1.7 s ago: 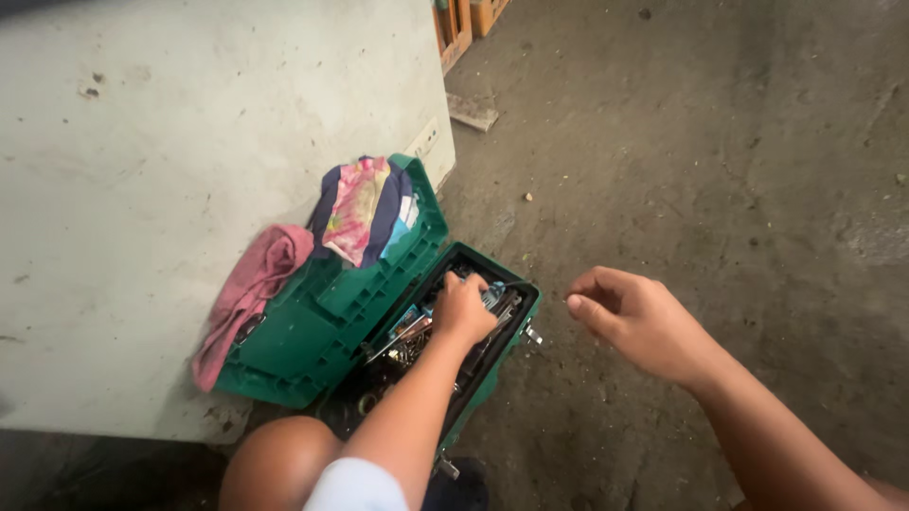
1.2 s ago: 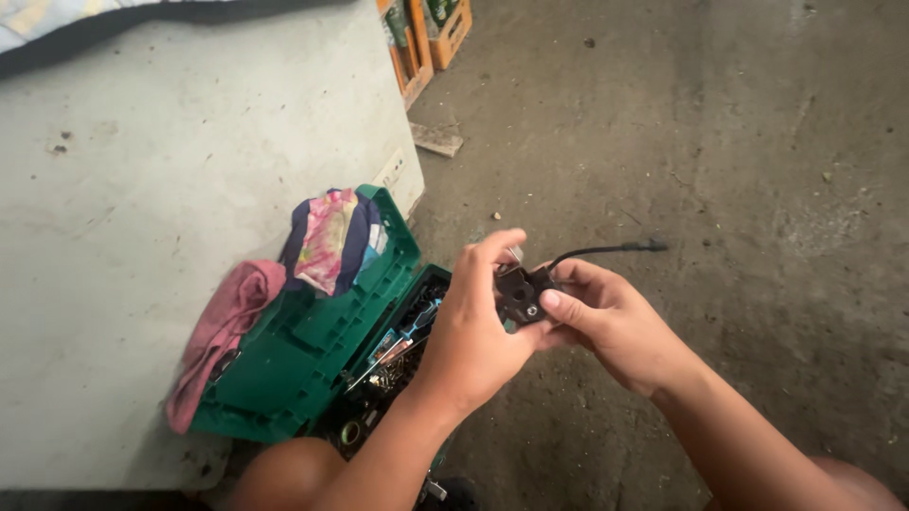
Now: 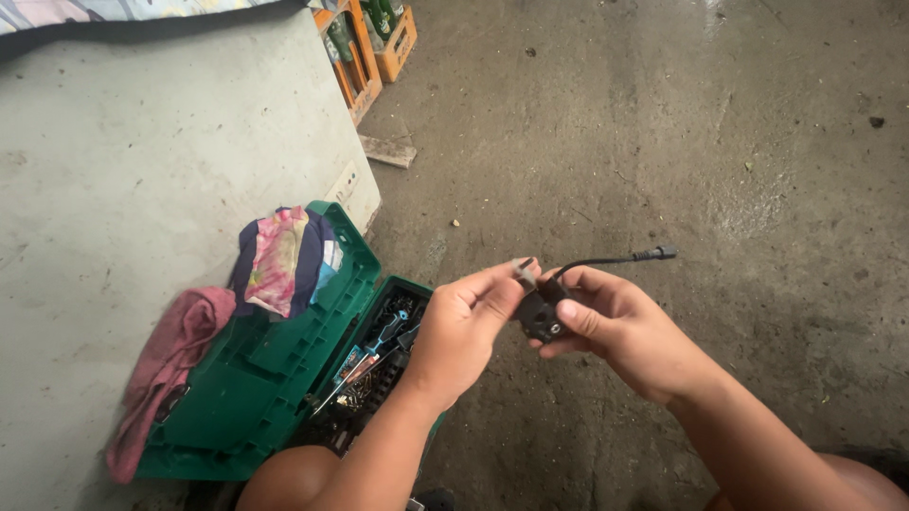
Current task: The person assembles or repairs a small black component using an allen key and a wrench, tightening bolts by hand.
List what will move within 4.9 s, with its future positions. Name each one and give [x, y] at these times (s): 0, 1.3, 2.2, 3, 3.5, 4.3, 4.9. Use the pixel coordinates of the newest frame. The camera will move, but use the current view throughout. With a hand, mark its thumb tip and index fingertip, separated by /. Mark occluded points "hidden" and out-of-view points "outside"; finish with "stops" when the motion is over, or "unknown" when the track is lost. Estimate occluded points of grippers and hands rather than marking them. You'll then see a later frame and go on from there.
black component with cable and metal bracket: [541, 309] [428, 277] [337, 267] [304, 286] [303, 290] [318, 293] [327, 293]
yellow-handled paintbrush: hidden [381, 440] [381, 440] [381, 440] [361, 434] [365, 381] [382, 381]
left hand: [519, 286]/[532, 269] [423, 274]/[430, 269] [339, 262]/[344, 262] [309, 286]/[314, 286] [312, 290]/[316, 288] [332, 297]/[335, 295] [340, 297]/[342, 296]
right hand: [560, 304]/[541, 292] [459, 283]/[449, 265] [452, 343]/[438, 341] [419, 426]/[396, 419] [417, 406]/[402, 388] [432, 367]/[423, 358] [424, 428]/[428, 425]

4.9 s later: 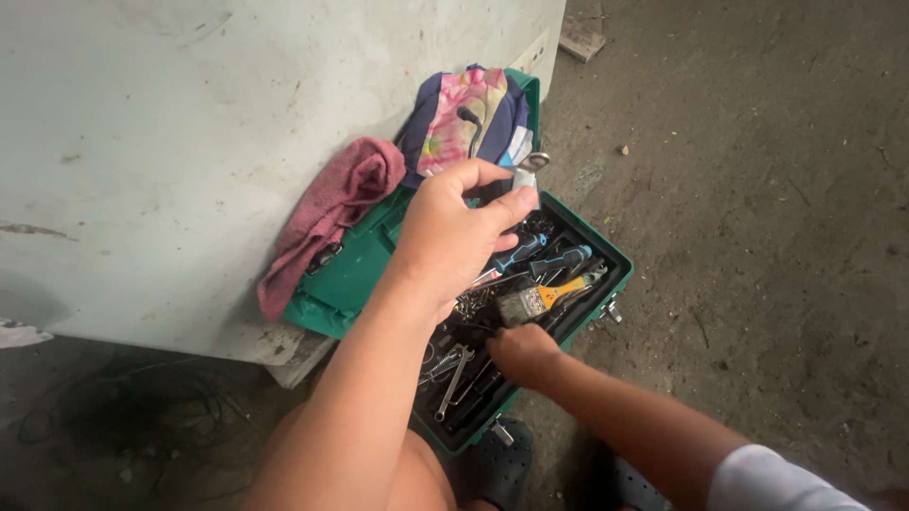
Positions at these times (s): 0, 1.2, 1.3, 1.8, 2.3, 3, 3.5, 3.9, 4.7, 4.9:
black component with cable and metal bracket: [511, 183] [521, 183] [527, 187] [577, 243] [579, 248] [585, 259] [579, 260] [576, 250] [595, 259] [603, 250]
long silver allen key: hidden [619, 254] [634, 245] [678, 183] [667, 195] [647, 228] [631, 228] [623, 226] [659, 246] [679, 231]
left hand: [530, 194]/[524, 194] [507, 162]/[519, 172] [509, 167]/[522, 179] [567, 206]/[577, 216] [571, 211]/[585, 226] [588, 223]/[592, 245] [577, 219]/[583, 244] [567, 211]/[575, 230] [605, 222]/[602, 256] [633, 249]/[619, 244]
right hand: [507, 359]/[509, 357] [617, 173]/[606, 177] [684, 177]/[660, 180] [790, 157]/[796, 165] [768, 183]/[769, 188] [693, 248]/[646, 213] [677, 246]/[631, 220] [661, 249]/[626, 219] [629, 260]/[646, 231] [653, 236]/[651, 225]

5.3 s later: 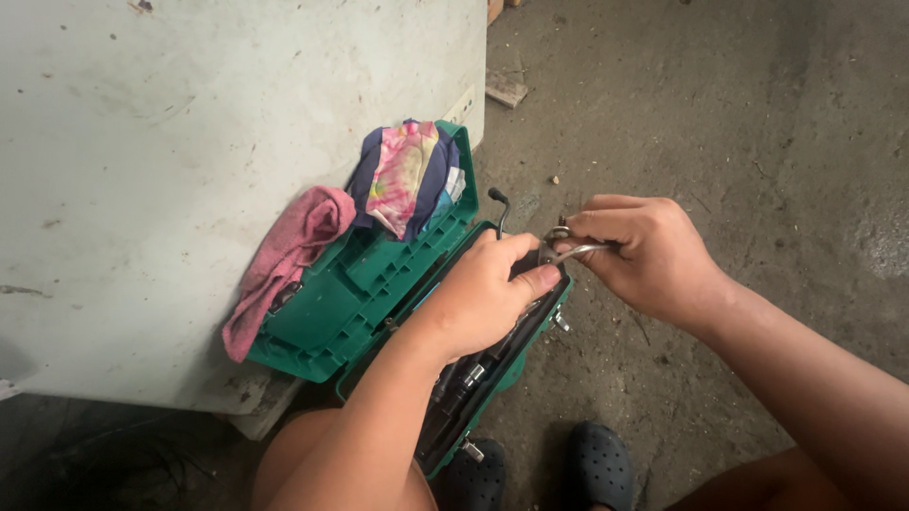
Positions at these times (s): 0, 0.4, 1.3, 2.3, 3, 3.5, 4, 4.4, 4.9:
black component with cable and metal bracket: [534, 261] [557, 275] [554, 277] [555, 271] [542, 256] [545, 256] [542, 255] [537, 252] [529, 255]
long silver allen key: [587, 248] [600, 249] [593, 232] [587, 230] [574, 233] [570, 239] [562, 243] [552, 242] [568, 236]
left hand: [556, 268]/[539, 250] [556, 236]/[578, 258] [548, 240]/[569, 264] [548, 239]/[565, 263] [533, 226]/[545, 258] [538, 229]/[541, 267] [534, 233]/[528, 254] [522, 231]/[522, 245] [526, 242]/[539, 263]
right hand: [573, 254]/[566, 239] [589, 252]/[579, 235] [569, 252]/[559, 233] [568, 246]/[558, 232] [585, 240]/[577, 226] [569, 247]/[567, 230] [561, 254]/[568, 244] [550, 252]/[556, 241] [546, 271]/[544, 255]

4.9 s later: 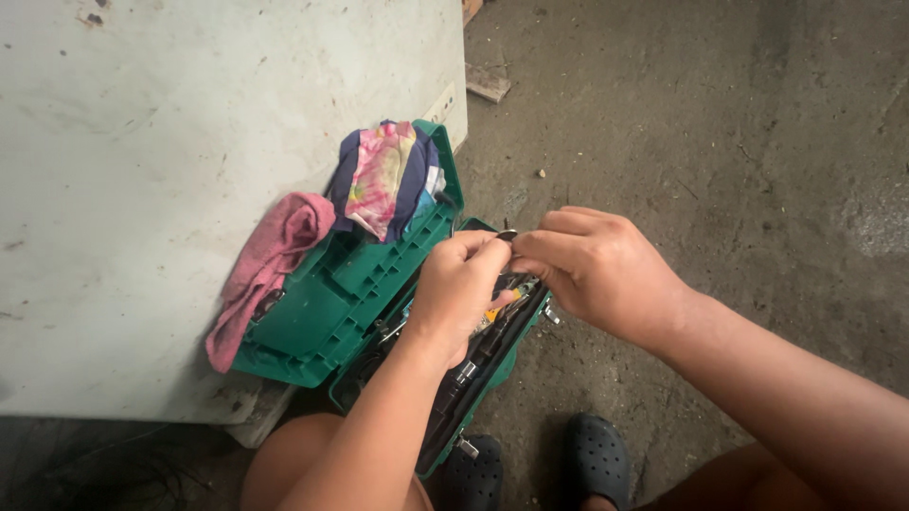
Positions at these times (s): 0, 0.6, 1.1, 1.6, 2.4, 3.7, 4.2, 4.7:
black component with cable and metal bracket: [507, 255] [525, 257] [531, 277] [523, 297] [520, 300] [519, 298] [527, 276] [523, 262]
long silver allen key: [543, 235] [563, 227] [569, 236] [564, 247] [560, 252] [560, 249] [572, 246] [552, 249]
left hand: [503, 242]/[517, 263] [528, 246]/[534, 247] [535, 266]/[544, 270] [529, 273]/[542, 285] [530, 273]/[541, 285] [529, 271]/[540, 284] [531, 257]/[527, 279] [525, 248]/[521, 251]
right hand: [523, 271]/[520, 255] [542, 252]/[556, 230] [548, 256]/[554, 241] [543, 268]/[546, 255] [542, 267]/[551, 256] [544, 267]/[550, 255] [545, 274]/[545, 258] [546, 261]/[543, 249]

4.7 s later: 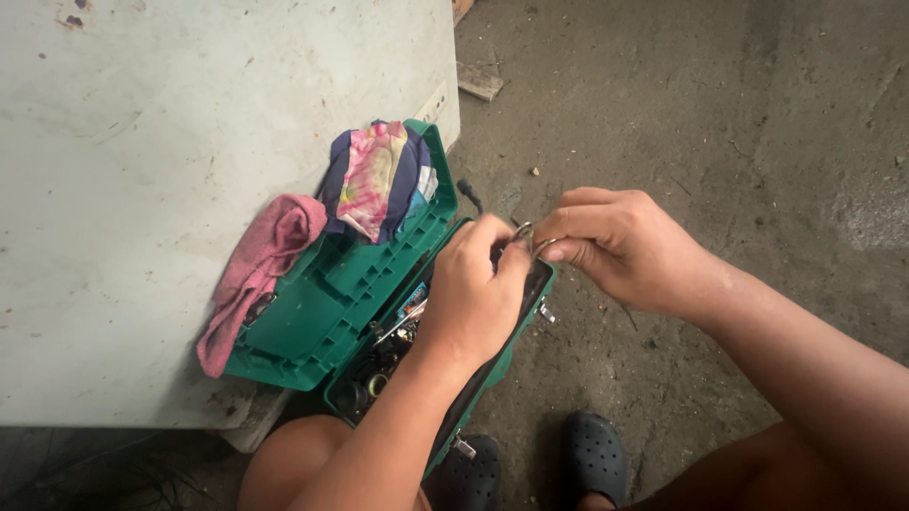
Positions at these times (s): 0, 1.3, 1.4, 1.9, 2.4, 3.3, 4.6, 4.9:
black component with cable and metal bracket: [520, 257] [518, 249] [516, 246] [519, 244] [523, 243] [523, 258] [516, 278] [513, 277]
long silver allen key: [550, 243] hidden hidden hidden hidden hidden [551, 241] [589, 285]
left hand: [522, 242]/[518, 245] [511, 210]/[499, 230] [506, 213]/[498, 228] [518, 214]/[506, 217] [515, 216]/[516, 203] [494, 221]/[506, 206] [518, 228]/[531, 251] [519, 231]/[524, 251]
right hand: [544, 255]/[540, 243] [526, 238]/[535, 251] [527, 238]/[536, 250] [533, 240]/[529, 273] [539, 233]/[553, 271] [565, 225]/[565, 252] [544, 256]/[545, 244] [538, 244]/[550, 261]

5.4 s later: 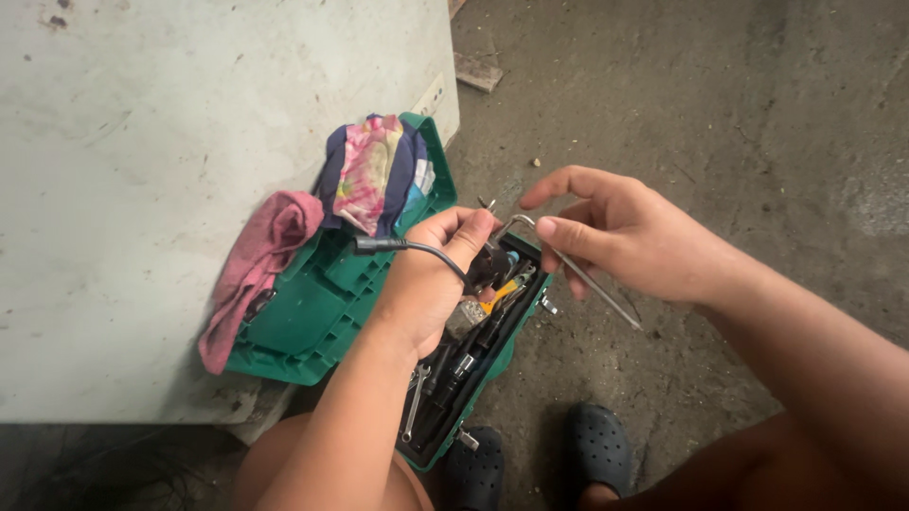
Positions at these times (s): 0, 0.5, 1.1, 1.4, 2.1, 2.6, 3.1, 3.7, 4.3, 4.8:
black component with cable and metal bracket: [487, 264] [429, 251] [398, 235] [409, 233] [434, 243] [464, 260] [476, 260] [494, 248] [488, 250] [485, 246]
long silver allen key: [571, 265] [508, 216] [463, 167] [480, 167] [516, 177] [560, 221] [578, 229] [605, 204] [603, 208] [589, 186]
small silver combination wrench: [415, 403] [415, 403] hidden hidden [484, 226] [487, 248] [507, 248] [557, 215] [557, 195] [538, 205]
left hand: [482, 212]/[499, 234] [410, 199]/[431, 216] [357, 180]/[383, 200] [371, 183]/[395, 202] [394, 183]/[432, 199] [430, 195]/[462, 214] [447, 197]/[478, 217] [463, 186]/[499, 209] [445, 186]/[485, 205] [446, 188]/[478, 200]
right hand: [541, 224]/[525, 216] [543, 245]/[533, 249] [433, 437]/[415, 434] [421, 438]/[412, 427] [531, 242]/[514, 218] [537, 261]/[499, 234] [544, 258]/[513, 238] [585, 231]/[572, 224] [608, 168]/[613, 155] [589, 190]/[589, 201]

